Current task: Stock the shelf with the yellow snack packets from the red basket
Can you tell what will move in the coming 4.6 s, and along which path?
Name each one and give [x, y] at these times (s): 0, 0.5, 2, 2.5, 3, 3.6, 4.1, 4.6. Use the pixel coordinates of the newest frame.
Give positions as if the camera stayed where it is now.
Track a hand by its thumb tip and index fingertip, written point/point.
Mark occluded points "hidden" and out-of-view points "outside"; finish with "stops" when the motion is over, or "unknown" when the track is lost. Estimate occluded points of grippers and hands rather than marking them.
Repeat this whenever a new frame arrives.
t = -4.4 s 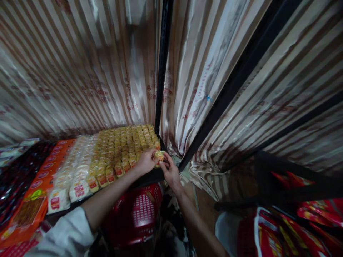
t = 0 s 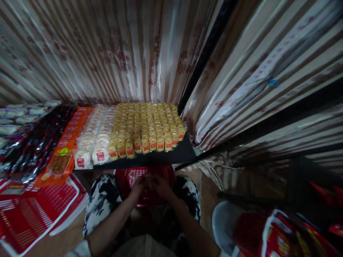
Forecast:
small yellow snack packet: [149, 181] [148, 177] [166, 172] [188, 144] [184, 137] [184, 138] [181, 139] [181, 139]
left hand: [150, 182]/[148, 176] [151, 181]/[149, 178] [162, 169]/[165, 158] [179, 157]/[181, 148] [167, 166]/[173, 164] [154, 190]/[159, 189] [113, 175]/[115, 166] [105, 183]/[108, 175]
right hand: [152, 184]/[149, 181] [154, 184]/[155, 177] [167, 181]/[169, 168] [186, 146]/[189, 142] [184, 141]/[186, 138] [185, 142]/[189, 138] [182, 167]/[184, 159] [180, 186]/[181, 174]

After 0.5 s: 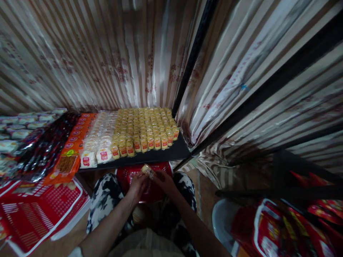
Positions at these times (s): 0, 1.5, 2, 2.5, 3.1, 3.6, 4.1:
small yellow snack packet: [147, 171] [163, 164] [182, 141] [178, 136] [178, 136] stops
left hand: [150, 174]/[148, 172] [159, 162]/[162, 153] [174, 152]/[176, 145] [164, 162]/[169, 159] [153, 184]/[158, 183] [116, 170]/[117, 163] [109, 178]/[112, 172]
right hand: [153, 178]/[154, 173] [164, 173]/[165, 161] [179, 143]/[182, 141] [178, 139]/[180, 137] [179, 140]/[183, 137] [177, 161]/[178, 155] [175, 176]/[176, 168]

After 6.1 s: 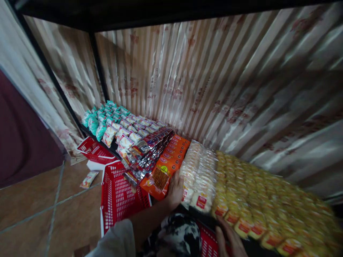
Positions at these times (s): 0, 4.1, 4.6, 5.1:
rows of white rice cracker packets: [198, 175] [203, 184] stops
left hand: [182, 177]/[179, 171] [201, 149]/[203, 149] [205, 153]/[200, 148] unknown
right hand: [212, 230]/[212, 216] [254, 189]/[253, 181] stops

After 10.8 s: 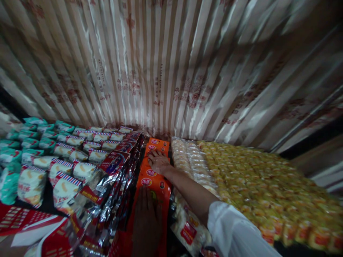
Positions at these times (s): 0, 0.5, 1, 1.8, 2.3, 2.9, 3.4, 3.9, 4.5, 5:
right hand: [149, 160]/[147, 156] [148, 165]/[151, 154] [149, 194]/[153, 180] [154, 185]/[157, 174] [157, 177]/[162, 168] [154, 180]/[160, 168] [154, 201]/[156, 188] [154, 207]/[156, 192] stops

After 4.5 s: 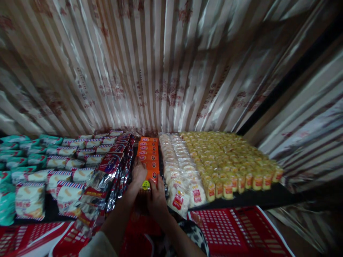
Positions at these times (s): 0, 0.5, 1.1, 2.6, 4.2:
right hand: [151, 191]/[150, 180] [151, 191]/[150, 180] [148, 192]/[149, 180] [135, 174]/[138, 161] [135, 175]/[137, 166]

